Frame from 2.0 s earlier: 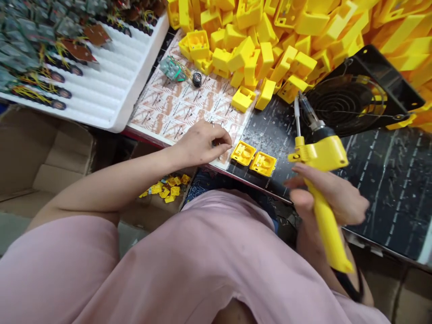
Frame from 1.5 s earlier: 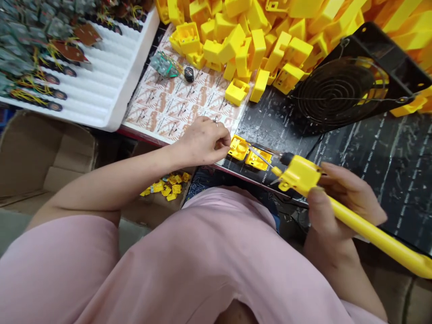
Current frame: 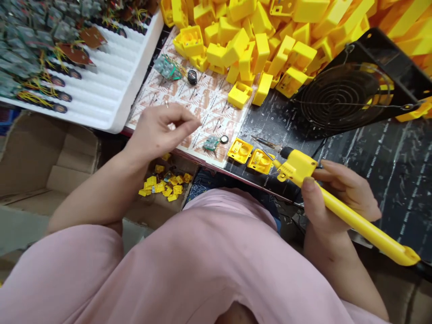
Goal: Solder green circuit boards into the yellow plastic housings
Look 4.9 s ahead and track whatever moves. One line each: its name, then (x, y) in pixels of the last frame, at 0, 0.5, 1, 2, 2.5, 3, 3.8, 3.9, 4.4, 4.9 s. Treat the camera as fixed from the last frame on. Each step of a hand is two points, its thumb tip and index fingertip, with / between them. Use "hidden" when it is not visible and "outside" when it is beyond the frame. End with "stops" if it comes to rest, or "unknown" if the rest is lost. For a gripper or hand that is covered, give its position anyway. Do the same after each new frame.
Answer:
yellow soldering gun: (298, 167) (298, 169) (277, 174) (329, 158) (310, 148) (303, 144) (250, 125) (270, 118) (280, 105) (289, 105)
yellow plastic housing: (261, 162) (261, 162) (261, 162) (261, 162) (260, 162) (263, 159) hidden hidden hidden (252, 158)
green circuit board with buzzer: (167, 67) (167, 67) (167, 67) (167, 67) (167, 67) (191, 97) (227, 144) (234, 143) (240, 128) (245, 130)
brown-backed circuit board with buzzer: hidden hidden hidden hidden hidden hidden (213, 154) (205, 153) (187, 118) (188, 115)
left hand: (198, 124)/(197, 131) (230, 139)/(231, 141) (236, 138)/(231, 143) (235, 141)/(240, 134) (189, 119)/(201, 110) unknown
right hand: (297, 177)/(327, 162) (298, 177)/(324, 164) (271, 187)/(286, 190) (297, 186)/(306, 167) (264, 175)/(275, 159) (258, 169)/(272, 155) (238, 150)/(228, 144) (242, 147)/(237, 137) (248, 135)/(249, 125) (251, 137)/(260, 124)

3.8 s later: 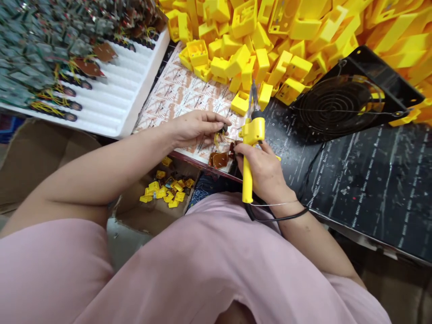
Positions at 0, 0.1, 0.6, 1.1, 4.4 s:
yellow soldering gun: (254, 131) (273, 125) (282, 112) (291, 113) hidden
green circuit board with buzzer: (232, 149) (240, 148) (245, 134) (249, 136) hidden
brown-backed circuit board with buzzer: (219, 159) (211, 158) (192, 125) stops
left hand: (228, 128)/(232, 128) (225, 127)/(230, 127) (203, 107)/(207, 105) (237, 134)/(245, 126) (240, 153)/(236, 156)
right hand: (243, 155)/(233, 149) (246, 151)/(242, 143) (252, 140)/(253, 131) (255, 143)/(264, 130) unknown

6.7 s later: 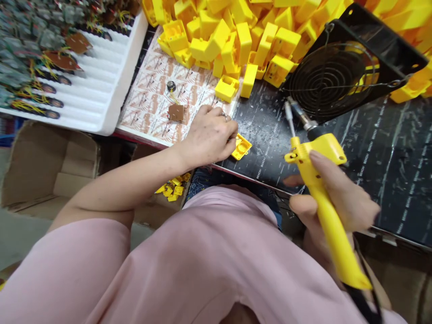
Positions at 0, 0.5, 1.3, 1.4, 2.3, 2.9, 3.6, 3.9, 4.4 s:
yellow soldering gun: (321, 155) (283, 129) (325, 107) (326, 90) (268, 95) (288, 110) (266, 134) (285, 135) (326, 185)
yellow plastic housing: (227, 88) (228, 85) (238, 109) (249, 114) (246, 127) (243, 137) stops
green circuit board with buzzer: hidden (224, 137) (224, 137) (224, 137) (223, 135) (222, 132) (228, 129) stops
left hand: (232, 135)/(227, 137) (237, 94)/(230, 85) (236, 103)/(239, 105) (241, 112)/(250, 112) (215, 120)/(218, 122) (226, 129)/(222, 128) (234, 147)/(229, 150) (231, 143)/(230, 147) (230, 146)/(227, 149)
right hand: (283, 190)/(300, 152) (236, 167)/(251, 143) (269, 147)/(282, 123) (267, 137)/(279, 113) (244, 137)/(243, 115) (255, 145)/(256, 129) (227, 168)/(241, 145) (244, 167)/(256, 150) (312, 200)/(362, 183)

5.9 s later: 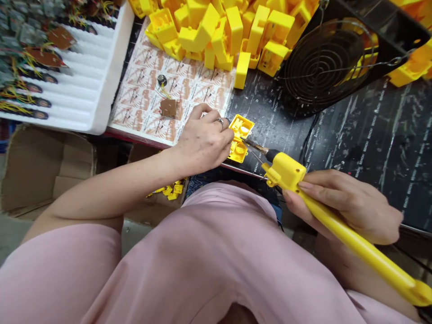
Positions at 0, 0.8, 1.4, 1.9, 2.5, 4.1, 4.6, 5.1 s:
yellow soldering gun: (286, 172) (286, 169) (300, 155) (346, 153) (322, 140) (279, 149) (306, 149) (298, 147)
left hand: (230, 138)/(223, 145) (230, 137)/(222, 142) (209, 109)/(213, 93) (213, 134)/(209, 127) (197, 110)/(193, 118) (227, 124)/(225, 127) stops
right hand: (286, 192)/(291, 193) (285, 186)/(294, 186) (295, 172)/(333, 147) outside/(342, 152) (338, 161)/(361, 134) (270, 165)/(284, 167) (300, 165)/(315, 163) (291, 165)/(320, 147)

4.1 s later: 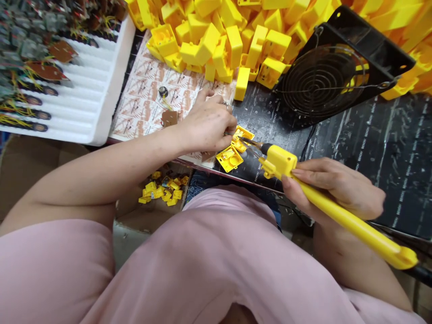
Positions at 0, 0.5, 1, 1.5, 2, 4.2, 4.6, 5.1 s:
yellow soldering gun: (279, 162) (305, 163) (297, 160) (291, 161) (275, 158) (324, 159) (339, 160) (278, 125)
yellow plastic housing: (242, 84) (242, 84) (242, 84) (242, 84) (242, 84) (242, 84) (243, 106) (243, 143)
left hand: (228, 135)/(225, 137) (227, 135)/(224, 137) (230, 136)/(226, 137) (232, 127)/(232, 132) (234, 126)/(231, 132) (204, 157)/(198, 146) (247, 111)/(247, 95) (230, 69)/(232, 28)
right hand: (271, 177)/(285, 180) (300, 178)/(314, 177) (291, 176)/(318, 161) (286, 176)/(307, 165) (270, 170)/(285, 176) (318, 174)/(358, 156) (302, 184)/(356, 161) (231, 162)/(246, 140)

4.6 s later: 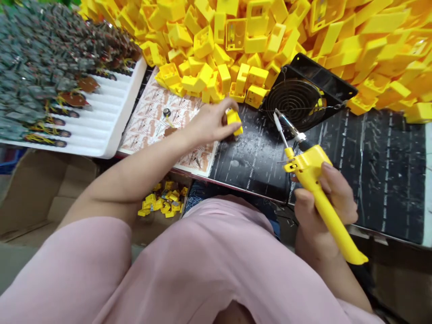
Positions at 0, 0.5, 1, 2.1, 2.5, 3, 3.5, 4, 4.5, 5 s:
yellow soldering gun: (311, 166) (263, 138) (272, 142) (265, 143) (268, 142) (229, 131) (242, 154) (257, 183) (246, 182) (246, 176)
yellow plastic housing: (234, 122) (234, 153) (245, 163) (241, 169) (240, 163) (238, 161) stops
yellow plastic housing: hidden (210, 86) (218, 148) (218, 153) (220, 155) (217, 155) (219, 160) stops
brown-backed circuit board with buzzer: (170, 131) (170, 131) (170, 131) (170, 131) (170, 131) (144, 137) (172, 136) stops
left hand: (238, 126)/(238, 114) (222, 95)/(222, 65) (223, 167)/(216, 144) (217, 161)/(221, 147) (163, 119)/(161, 124) (152, 72)/(163, 84) (206, 156)/(208, 159) (208, 160)/(209, 161) (206, 157)/(209, 158) (211, 151)/(212, 153)
right hand: (285, 188)/(323, 166) (224, 171)/(237, 151) (237, 179)/(248, 155) (233, 176)/(242, 154) (242, 173)/(244, 152) (214, 164)/(209, 149) unknown

